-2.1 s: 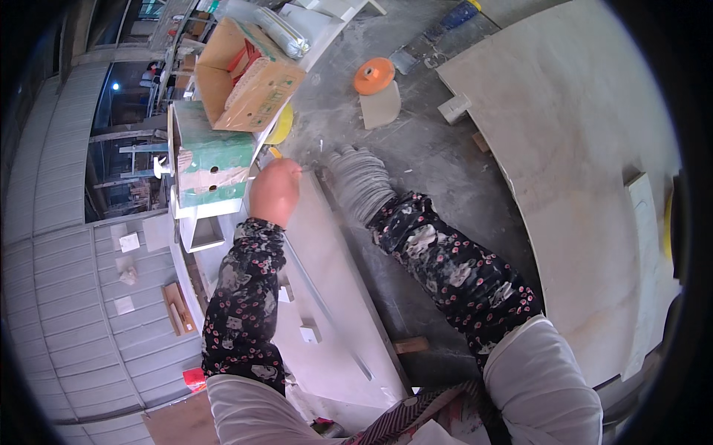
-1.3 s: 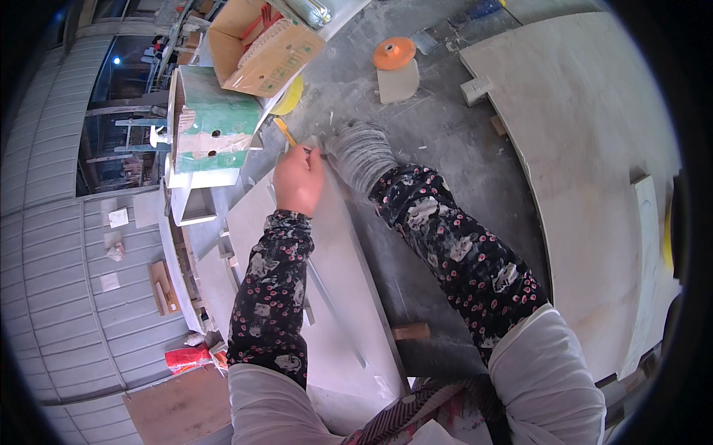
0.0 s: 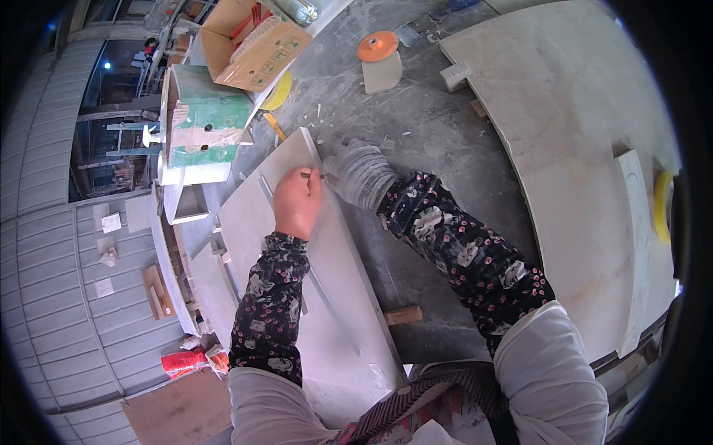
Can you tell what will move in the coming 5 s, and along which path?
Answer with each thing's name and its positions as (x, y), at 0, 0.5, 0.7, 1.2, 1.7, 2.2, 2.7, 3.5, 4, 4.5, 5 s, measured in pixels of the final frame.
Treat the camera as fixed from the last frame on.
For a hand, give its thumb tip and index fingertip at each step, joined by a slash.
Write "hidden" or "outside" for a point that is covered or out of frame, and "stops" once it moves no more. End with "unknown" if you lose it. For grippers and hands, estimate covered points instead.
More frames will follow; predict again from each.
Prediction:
small thin metal scraper blade: (321, 176) (328, 197) (330, 203) (338, 227) (300, 157) (315, 170) (328, 209) (301, 177) (316, 181) (334, 186) (352, 229)
left hand: (315, 170)/(310, 177) (322, 192)/(319, 198) (325, 199)/(322, 203) (336, 220)/(332, 224) (305, 154)/(299, 156) (310, 169)/(305, 172) (324, 210)/(321, 212) (289, 172)/(286, 178) (321, 207)/(320, 208) (331, 188)/(326, 191) (348, 229)/(344, 229)
right hand: (327, 175)/(333, 167) (337, 196)/(340, 186) (338, 201)/(341, 186) (349, 220)/(350, 209) (353, 209)/(351, 190) (351, 209)/(351, 191) (350, 211)/(350, 192) (340, 221)/(337, 200) (356, 208)/(354, 186) (368, 202)/(370, 186) (365, 205)/(365, 192)

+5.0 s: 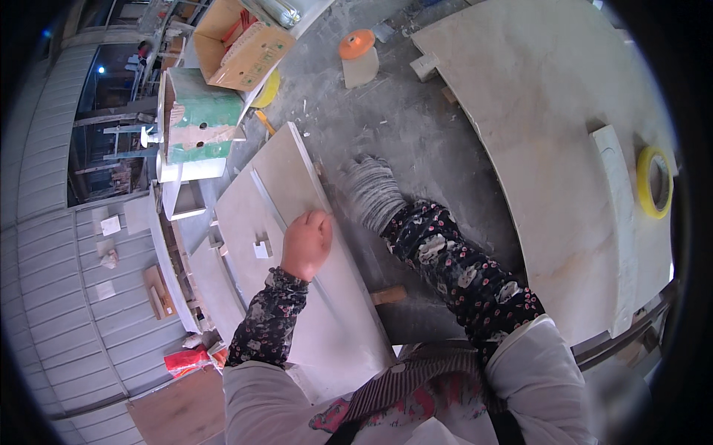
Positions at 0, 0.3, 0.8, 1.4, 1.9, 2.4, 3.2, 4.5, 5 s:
small thin metal scraper blade: (330, 216) (329, 213) (330, 220) (331, 218) (345, 255) (328, 213) (355, 272) hidden hidden
left hand: (326, 216)/(323, 217) (326, 214)/(322, 216) (328, 227)/(324, 229) (327, 222)/(324, 222) (339, 256)/(338, 257) (325, 216)/(320, 220) (350, 275)/(345, 278) (350, 335)/(347, 323) (349, 331)/(346, 316)
right hand: (341, 194)/(342, 182) (340, 193)/(341, 180) (342, 207)/(340, 196) (346, 222)/(345, 211) (358, 258)/(361, 250) (348, 224)/(340, 210) (373, 285)/(367, 266) (392, 297)/(392, 295) (388, 286)/(389, 278)

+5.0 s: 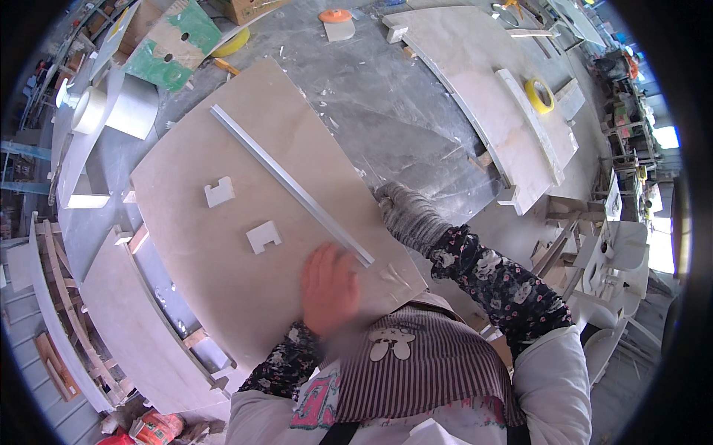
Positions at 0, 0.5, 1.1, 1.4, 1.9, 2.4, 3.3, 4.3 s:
small thin metal scraper blade: hidden hidden (389, 219) (373, 217) (383, 218) (382, 249) (404, 280) (412, 282)
left hand: (353, 277)/(350, 251) (362, 277)/(359, 246) (358, 293)/(351, 266) (354, 302)/(345, 279) (368, 296)/(346, 280) (362, 291)/(343, 274) (360, 290)/(343, 265) (354, 288)/(337, 263)
right hand: (383, 204)/(378, 201) (386, 212)/(383, 204) (400, 225)/(398, 207) (381, 247)/(378, 222) (392, 253)/(389, 223) (395, 285)/(386, 265) (413, 306)/(408, 287) (423, 301)/(418, 290)

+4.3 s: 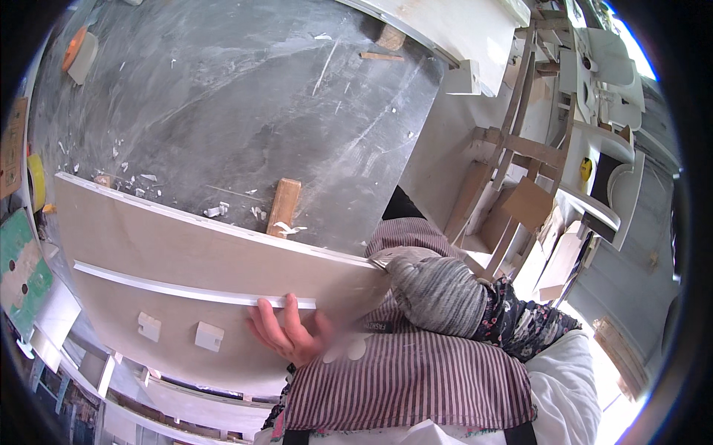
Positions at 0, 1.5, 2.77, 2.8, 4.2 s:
small thin metal scraper blade: (378, 265) (380, 250) (366, 272) (369, 261) (413, 216)
left hand: (319, 311)/(286, 296) (311, 313)/(277, 298) (354, 303)/(323, 291) (355, 302)/(324, 291) (351, 304)/(331, 293)
right hand: (402, 285)/(391, 269) (398, 254)/(379, 246) (380, 259)/(374, 270) (381, 256)/(375, 268) (436, 227)/(417, 222)

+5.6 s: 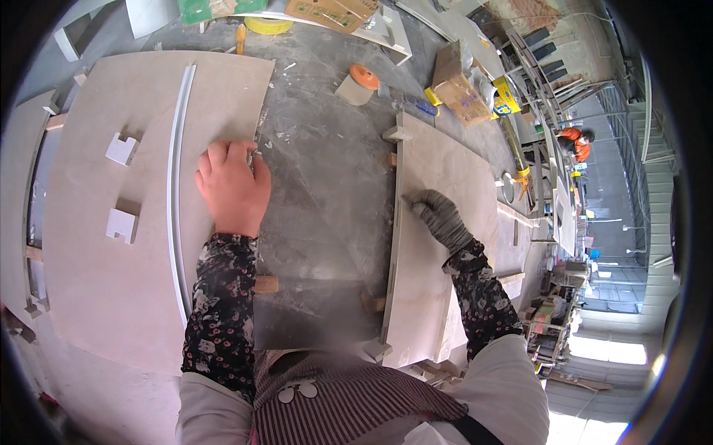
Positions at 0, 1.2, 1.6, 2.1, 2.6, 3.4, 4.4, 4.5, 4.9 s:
small thin metal scraper blade: (405, 197) (413, 150) (415, 172) (414, 158) (413, 225) (414, 191) (415, 233) (413, 250) (414, 220)
left hand: (256, 161)/(248, 143) (265, 153)/(259, 145) stops
right hand: (415, 204)/(411, 197) (411, 156)/(412, 145) (419, 175)/(428, 174) (417, 158)/(423, 157) (424, 221)/(428, 220) (426, 197)/(429, 195) (440, 260)/(433, 242) (438, 272)/(433, 256) (426, 223)/(427, 217)

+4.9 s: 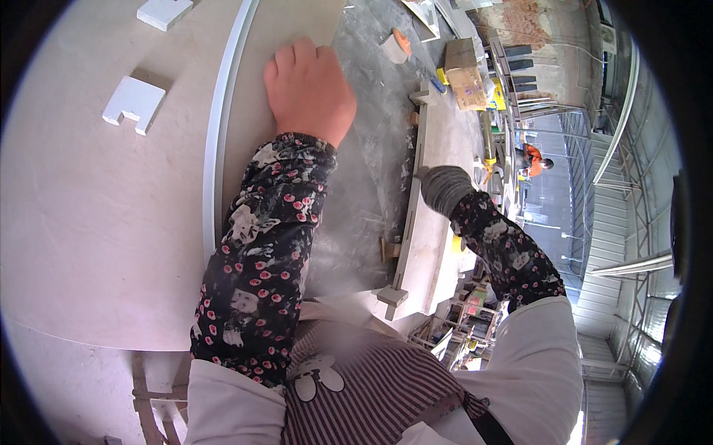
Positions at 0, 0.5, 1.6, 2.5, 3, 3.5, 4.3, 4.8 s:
small thin metal scraper blade: (418, 178) (409, 234) (402, 253) (404, 268) (401, 261) (428, 240) (403, 301) (395, 289)
left hand: (331, 71)/(324, 65) (330, 71)/(325, 68) (325, 67)/(318, 54) (326, 65)/(317, 57) (326, 70)/(317, 59) (384, 264)/(382, 242) (371, 295)/(377, 285) (379, 295)/(384, 285)
right hand: (429, 182)/(429, 178) (420, 240)/(422, 233) (414, 269)/(416, 261) (413, 285)/(413, 281) (417, 267)/(418, 266) (434, 255)/(434, 249) (412, 308)/(415, 305) (404, 296)/(411, 293)

